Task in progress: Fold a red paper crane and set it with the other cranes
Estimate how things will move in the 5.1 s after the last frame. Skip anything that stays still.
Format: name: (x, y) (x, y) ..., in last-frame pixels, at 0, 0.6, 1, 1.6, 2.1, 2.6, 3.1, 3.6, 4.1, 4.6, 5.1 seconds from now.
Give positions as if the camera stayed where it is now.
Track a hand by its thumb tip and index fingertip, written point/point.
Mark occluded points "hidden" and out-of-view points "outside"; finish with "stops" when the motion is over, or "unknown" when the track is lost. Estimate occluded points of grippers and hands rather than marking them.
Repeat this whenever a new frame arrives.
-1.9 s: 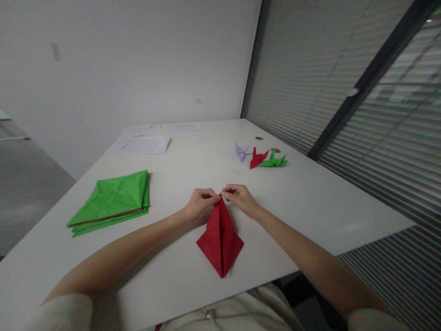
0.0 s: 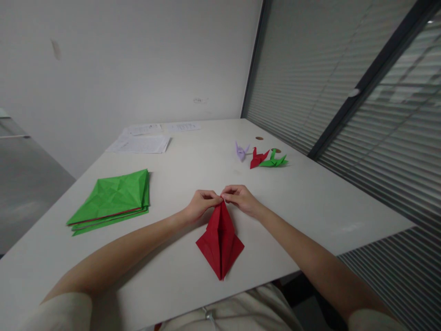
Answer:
partly folded red origami paper: (220, 239) (221, 237) (221, 237) (222, 237) (221, 238) (222, 226) (229, 216) (232, 218) stops
left hand: (224, 199)/(221, 203) (223, 198)/(219, 203) (223, 199)/(222, 202) (222, 196)/(221, 201) (224, 198)/(220, 203) (224, 197)/(222, 203) (228, 218)/(229, 215) (226, 224)/(236, 221) (223, 225)/(234, 223) stops
right hand: (222, 197)/(221, 197) (221, 194)/(222, 196) (222, 196)/(222, 196) (223, 195)/(224, 196) (220, 196)/(222, 197) (226, 186)/(227, 188) (232, 185)/(232, 186) (235, 186)/(233, 184) (230, 190)/(232, 187) (227, 193)/(230, 183) (234, 185)/(232, 182)

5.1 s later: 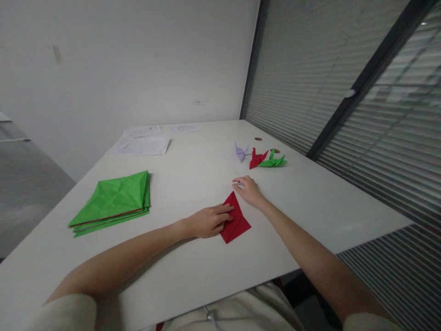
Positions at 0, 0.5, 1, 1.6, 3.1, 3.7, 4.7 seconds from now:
partly folded red origami paper: (232, 219) (232, 218) (233, 219) (228, 213) (227, 207) (223, 205) (221, 201)
left hand: (222, 225)/(234, 223) (229, 232)/(235, 224) (230, 234)/(235, 224) (232, 236)/(236, 213) (221, 214)/(228, 210) (221, 212)/(224, 205) (223, 218)/(222, 199)
right hand: (233, 185)/(232, 182) (232, 190)/(231, 183) (236, 187)/(231, 182) (241, 193)/(228, 194) (230, 195)/(226, 189) (228, 204)/(224, 199) (230, 210)/(226, 204)

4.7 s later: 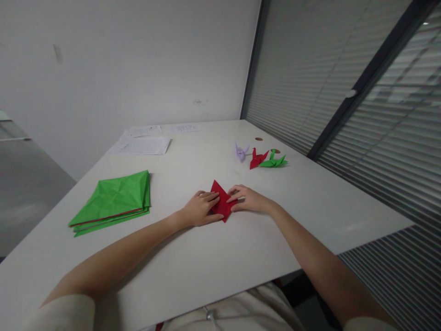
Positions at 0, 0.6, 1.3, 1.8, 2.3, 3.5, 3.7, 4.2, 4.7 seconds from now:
left hand: (223, 218)/(222, 199) (222, 216)/(222, 199) (215, 205)/(221, 198) (217, 206)/(223, 199) (215, 198)/(218, 194) (211, 203)/(215, 203) (218, 198)/(217, 200) (215, 195)/(215, 201) (219, 199)/(222, 192)
right hand: (231, 210)/(227, 204) (229, 202)/(228, 204) (230, 202)/(224, 196) (231, 199)/(222, 199) (224, 196)/(226, 199) (223, 199)/(226, 204) (222, 198)/(221, 199) (223, 196)/(226, 202) (227, 191)/(228, 197)

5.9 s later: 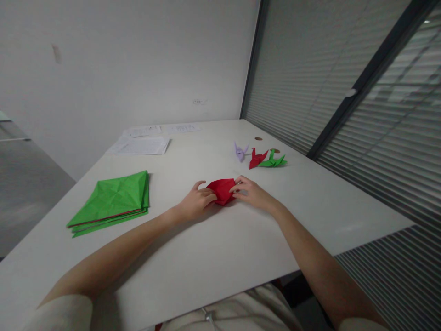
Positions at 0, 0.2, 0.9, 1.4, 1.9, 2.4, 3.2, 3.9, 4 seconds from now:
partly folded red origami paper: (221, 191) (223, 193) (221, 199) (220, 202) (222, 202) (222, 198) (228, 205) stops
left hand: (214, 202)/(217, 203) (210, 202)/(217, 203) (220, 211)/(219, 211) (223, 213)/(219, 214) (221, 212)/(216, 214) (218, 204)/(218, 200) (228, 219)/(232, 212) (211, 208)/(216, 208) (212, 208)/(216, 207)
right hand: (233, 195)/(229, 195) (232, 198)/(233, 198) (233, 200)/(231, 202) (233, 204)/(232, 207) (236, 200)/(236, 202) (233, 194)/(234, 196) (235, 200)/(233, 199) (238, 199)/(236, 198) (239, 197)/(235, 197)

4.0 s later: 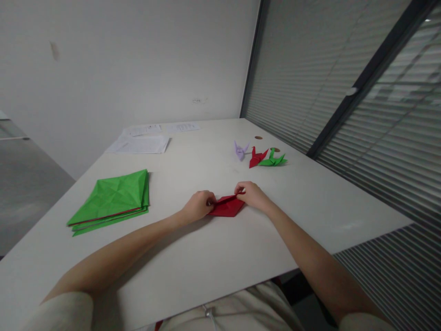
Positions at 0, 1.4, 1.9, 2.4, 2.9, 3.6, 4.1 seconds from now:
partly folded red origami paper: (226, 205) (219, 203) (218, 200) (218, 200) (219, 198) (220, 200) (221, 203)
left hand: (212, 207)/(216, 206) (223, 203)/(221, 198) (224, 202)/(223, 197) (214, 188)/(222, 196) (220, 190)/(218, 193) (219, 190)/(214, 195) (219, 190)/(214, 196)
right hand: (239, 196)/(235, 196) (228, 192)/(228, 190) (227, 187)/(231, 189) (229, 183)/(232, 188) (233, 180)/(235, 180) (236, 185)/(237, 180) (230, 192)/(230, 185)

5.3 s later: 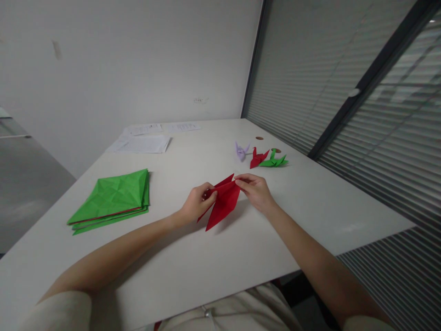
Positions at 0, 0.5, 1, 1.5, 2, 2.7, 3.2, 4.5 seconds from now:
partly folded red origami paper: (220, 201) (221, 201) (221, 202) (221, 202) (221, 203) (222, 200) (222, 200) (215, 213)
right hand: (234, 182)/(235, 178) (237, 178)/(237, 177) (237, 179)/(236, 178) (240, 177)/(238, 178) (236, 180)/(236, 180) (237, 178)/(238, 177) (236, 180)/(239, 177) (225, 191)/(223, 185)

